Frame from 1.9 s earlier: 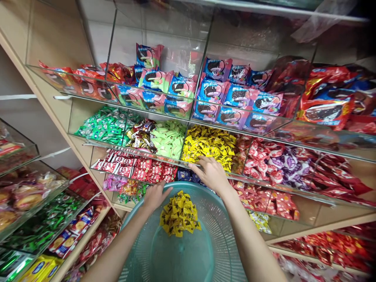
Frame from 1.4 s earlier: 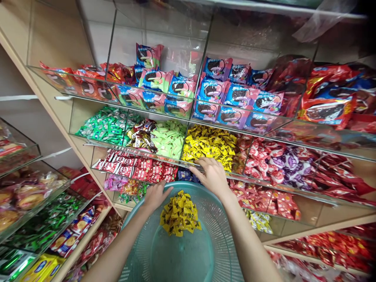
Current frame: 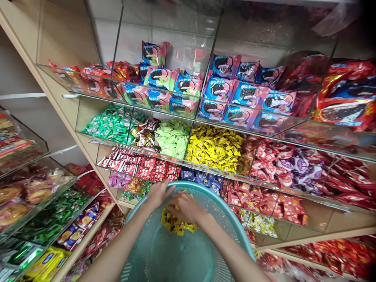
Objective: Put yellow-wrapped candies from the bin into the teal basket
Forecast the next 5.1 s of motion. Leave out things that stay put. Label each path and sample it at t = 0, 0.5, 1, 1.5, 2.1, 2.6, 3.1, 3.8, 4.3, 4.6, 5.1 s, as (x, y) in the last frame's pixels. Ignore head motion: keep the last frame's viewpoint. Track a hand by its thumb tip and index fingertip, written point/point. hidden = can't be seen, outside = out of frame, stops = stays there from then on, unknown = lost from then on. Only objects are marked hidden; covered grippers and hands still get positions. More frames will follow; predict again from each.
right hand: (171, 205)/(172, 209) (166, 213)/(169, 213) (165, 216)/(167, 214) (164, 217)/(167, 216) (198, 164)/(199, 163) (193, 165)/(201, 169) (197, 164)/(200, 161) (167, 211)/(171, 215) (163, 218)/(162, 214) (165, 218)/(167, 214) (166, 220)/(168, 216)

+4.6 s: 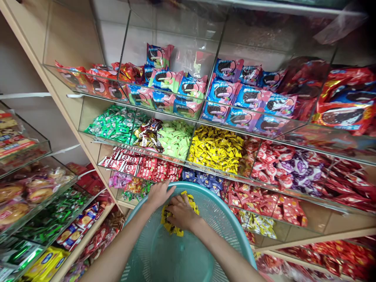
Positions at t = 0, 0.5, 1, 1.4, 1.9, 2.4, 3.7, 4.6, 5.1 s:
yellow-wrapped candy: hidden hidden hidden hidden hidden hidden (226, 162) (180, 217) hidden
right hand: (167, 219)/(168, 214) (168, 220)/(169, 217) (167, 211)/(170, 213) (193, 175)/(192, 177) (214, 164)/(215, 162) (207, 163)/(209, 166) (226, 162)/(222, 157) (180, 218)/(189, 219) (179, 220)/(187, 223)

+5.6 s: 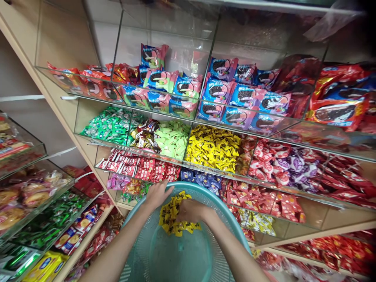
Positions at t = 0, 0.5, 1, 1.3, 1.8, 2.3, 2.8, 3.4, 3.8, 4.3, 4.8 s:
yellow-wrapped candy: hidden hidden hidden hidden hidden (221, 160) (180, 193) (179, 201) hidden hidden hidden

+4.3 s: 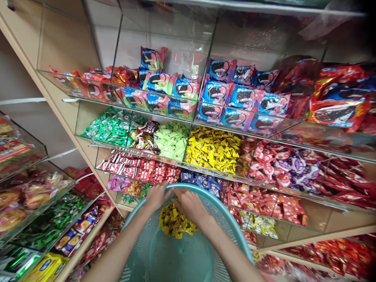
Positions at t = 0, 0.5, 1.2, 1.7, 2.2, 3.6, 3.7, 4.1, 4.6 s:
right hand: (177, 199)/(174, 196) (203, 169)/(202, 167) (205, 166)/(208, 168) (206, 166)/(209, 164) (199, 177)/(195, 169) (182, 202)/(196, 209) (182, 203)/(195, 210) (190, 182)/(197, 193) (203, 166)/(204, 162)

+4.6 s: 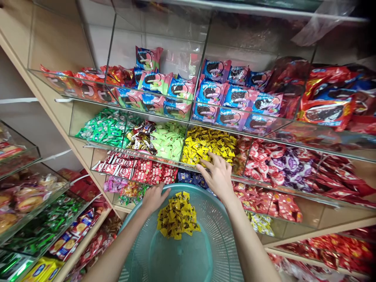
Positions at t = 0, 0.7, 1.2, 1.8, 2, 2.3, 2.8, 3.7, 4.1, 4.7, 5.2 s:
yellow-wrapped candy: hidden (207, 162) (178, 190) (180, 195) (180, 196) (179, 197) hidden hidden hidden hidden hidden
yellow-wrapped candy: hidden hidden hidden hidden hidden hidden hidden hidden hidden (179, 186) (182, 192)
right hand: (199, 166)/(200, 162) (202, 166)/(203, 160) (182, 190)/(180, 195) (181, 193)/(189, 202) (180, 195)/(188, 203) (180, 198)/(188, 205) (193, 173)/(197, 184) (209, 164)/(211, 166) (212, 164)/(211, 165) (181, 185)/(184, 194) (184, 190)/(189, 200)

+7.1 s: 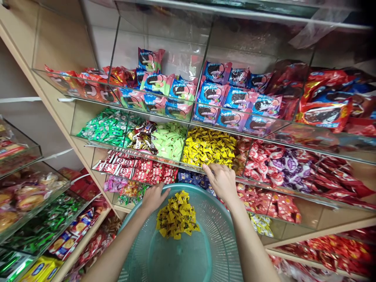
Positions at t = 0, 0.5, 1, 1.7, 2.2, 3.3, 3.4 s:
right hand: (205, 166)/(207, 172) (204, 166)/(208, 172) (203, 166)/(207, 170) (207, 166)/(206, 164) (210, 166)/(209, 160) (187, 190)/(186, 187) (187, 191)/(186, 188)

